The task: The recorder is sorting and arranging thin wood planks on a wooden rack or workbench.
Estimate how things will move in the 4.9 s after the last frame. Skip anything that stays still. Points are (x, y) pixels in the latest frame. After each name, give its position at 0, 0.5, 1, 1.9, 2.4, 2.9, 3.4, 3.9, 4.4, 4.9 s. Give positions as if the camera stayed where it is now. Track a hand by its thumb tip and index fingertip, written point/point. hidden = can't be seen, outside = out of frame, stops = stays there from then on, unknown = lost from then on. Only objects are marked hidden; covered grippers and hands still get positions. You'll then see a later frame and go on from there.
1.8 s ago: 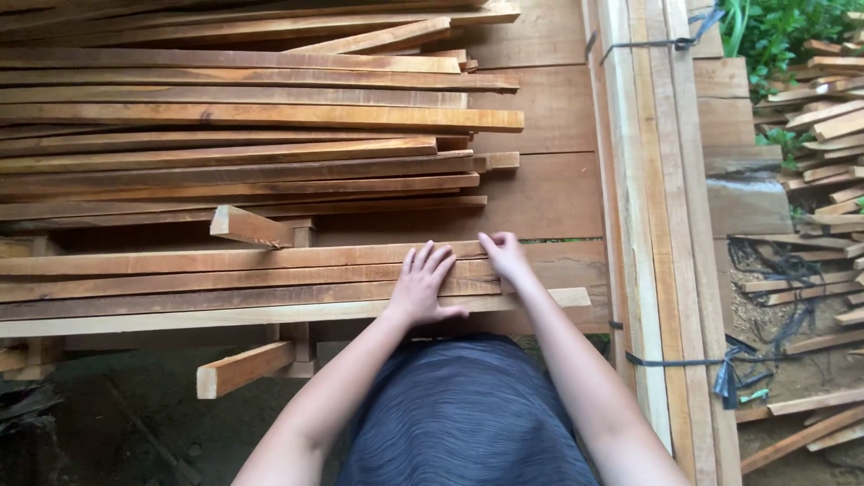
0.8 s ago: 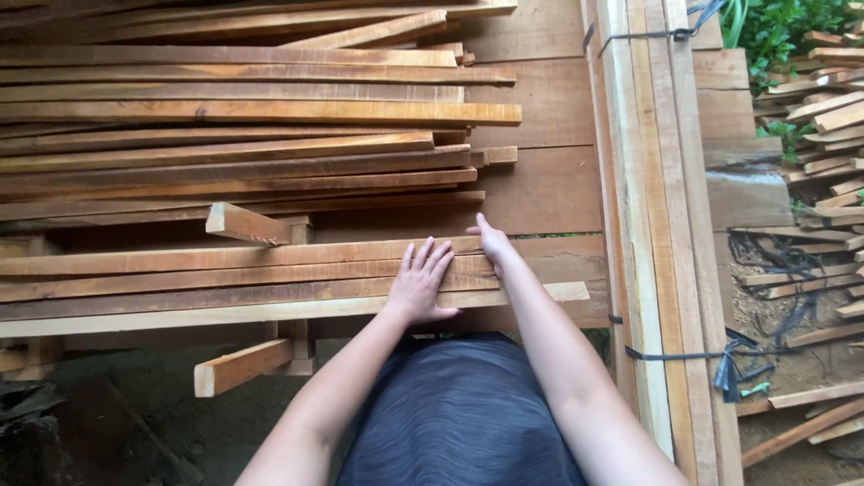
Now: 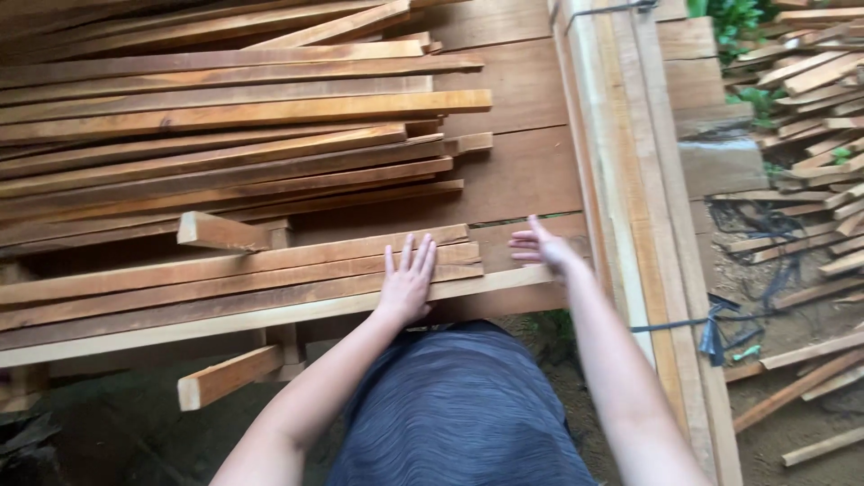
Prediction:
long pale wood plank: (189, 329) (124, 338) (133, 338) (119, 338) (119, 338) (119, 338) (119, 338) (119, 338) (119, 338) (111, 332)
bunch of thin brown wood planks: (149, 294) (143, 297) (151, 297) (151, 296) (133, 303) stops
left hand: (430, 307)/(432, 246) (432, 307)/(432, 247) (431, 306)/(432, 247) (431, 307)/(431, 247) (327, 292)/(323, 248) (246, 338)/(229, 284) (233, 342)/(213, 287) (144, 346)/(123, 292) (139, 343)/(114, 291) (137, 340)/(117, 295)
right hand: (534, 212)/(516, 236) (475, 221)/(467, 235) (471, 230)/(469, 244) (474, 238)/(464, 225) (349, 283)/(358, 257) (328, 327)/(337, 267) (308, 289)/(330, 263) (133, 332)/(145, 273) (156, 346)/(136, 292) (171, 343)/(141, 289)

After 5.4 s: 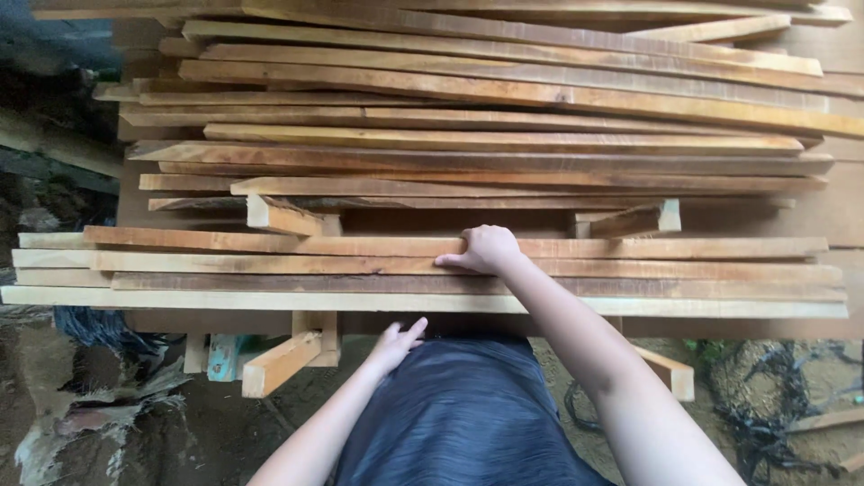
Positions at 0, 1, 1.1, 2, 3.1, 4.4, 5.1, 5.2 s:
long pale wood plank: (412, 304) (407, 295) (413, 289) (410, 304) (424, 308) (336, 300) (321, 302) (327, 302)
bunch of thin brown wood planks: (456, 266) (457, 258) (459, 252) (449, 266) (460, 270) (370, 255) stops
left hand: (422, 319)/(403, 324) (423, 261)/(426, 280) (433, 277)/(431, 297) (490, 312)/(476, 253) (533, 240)/(522, 234) (180, 285)/(215, 309) (174, 317)/(220, 292) (163, 315)/(219, 291)
right hand: (438, 266)/(466, 247) (442, 252)/(452, 221) (449, 249)/(458, 214) (553, 305)/(542, 325) (616, 272)/(577, 294) (199, 255)/(247, 241) (135, 247)/(214, 238) (163, 248)/(226, 240)

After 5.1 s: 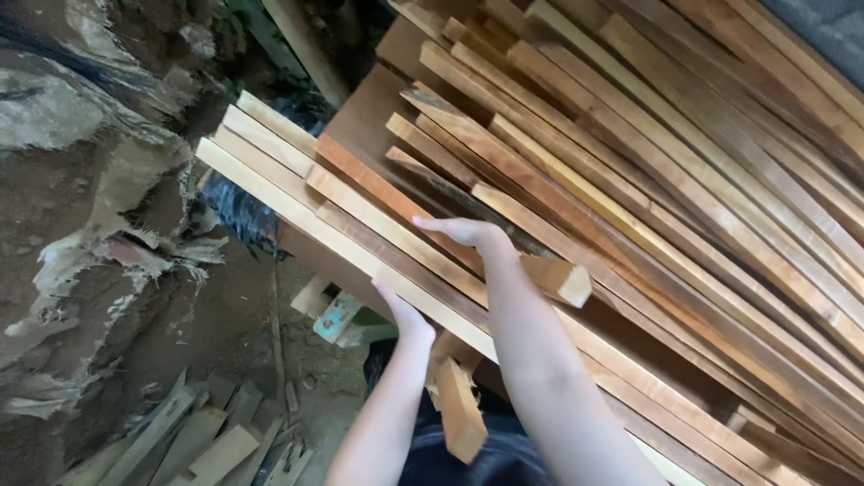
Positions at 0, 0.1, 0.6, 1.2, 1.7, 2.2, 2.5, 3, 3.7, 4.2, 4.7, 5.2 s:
long pale wood plank: (473, 337) (477, 341) (483, 340) (496, 350) (504, 358) (494, 347) (498, 349) (541, 383) (541, 383) (541, 383) (551, 406) (543, 399)
bunch of thin brown wood planks: (553, 331) (558, 332) (561, 334) (573, 342) (580, 350) (573, 339) (573, 337) (599, 377) (599, 377) (613, 389) (634, 412) (628, 407)
left hand: (368, 279)/(397, 269) (371, 277)/(402, 271) (384, 266)/(406, 273) (370, 279)/(397, 274) (374, 249)/(384, 247) (397, 262)/(400, 267) (400, 261)/(397, 270) (524, 318)/(504, 288) (565, 409)/(630, 390) (667, 436)/(678, 389) (747, 472)/(674, 429) (718, 457)/(716, 423)
right hand: (414, 215)/(442, 228) (419, 222)/(440, 231) (425, 227)/(437, 239) (409, 219)/(417, 216) (404, 224)/(409, 223) (417, 236)/(435, 239) (419, 237)/(437, 228) (563, 398)/(582, 374) (617, 456)/(665, 413) outside outside outside

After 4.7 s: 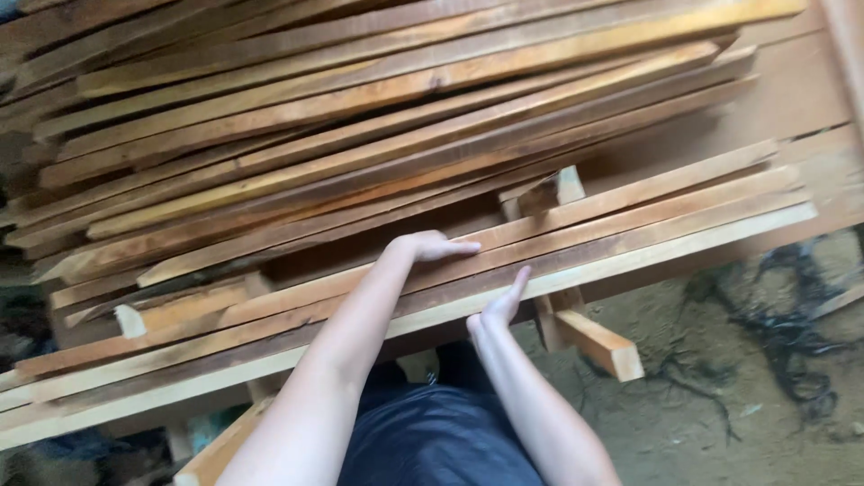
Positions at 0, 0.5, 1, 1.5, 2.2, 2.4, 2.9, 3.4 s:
long pale wood plank: (378, 331) (381, 326) (352, 311) stops
bunch of thin brown wood planks: (412, 281) (408, 281) (367, 272) stops
left hand: (478, 252)/(445, 262) (465, 258)/(451, 232) (360, 345)/(339, 289) (361, 346)/(348, 292) (367, 347)/(337, 287) (326, 315)/(299, 281) (69, 423)/(40, 416) (63, 450)/(62, 441)
right hand: (531, 259)/(511, 268) (529, 265)/(512, 276) (398, 344)/(393, 295) (413, 334)/(391, 279) (391, 343)/(379, 278) (322, 328)/(302, 297) (77, 438)/(59, 404) (97, 448)/(92, 433)

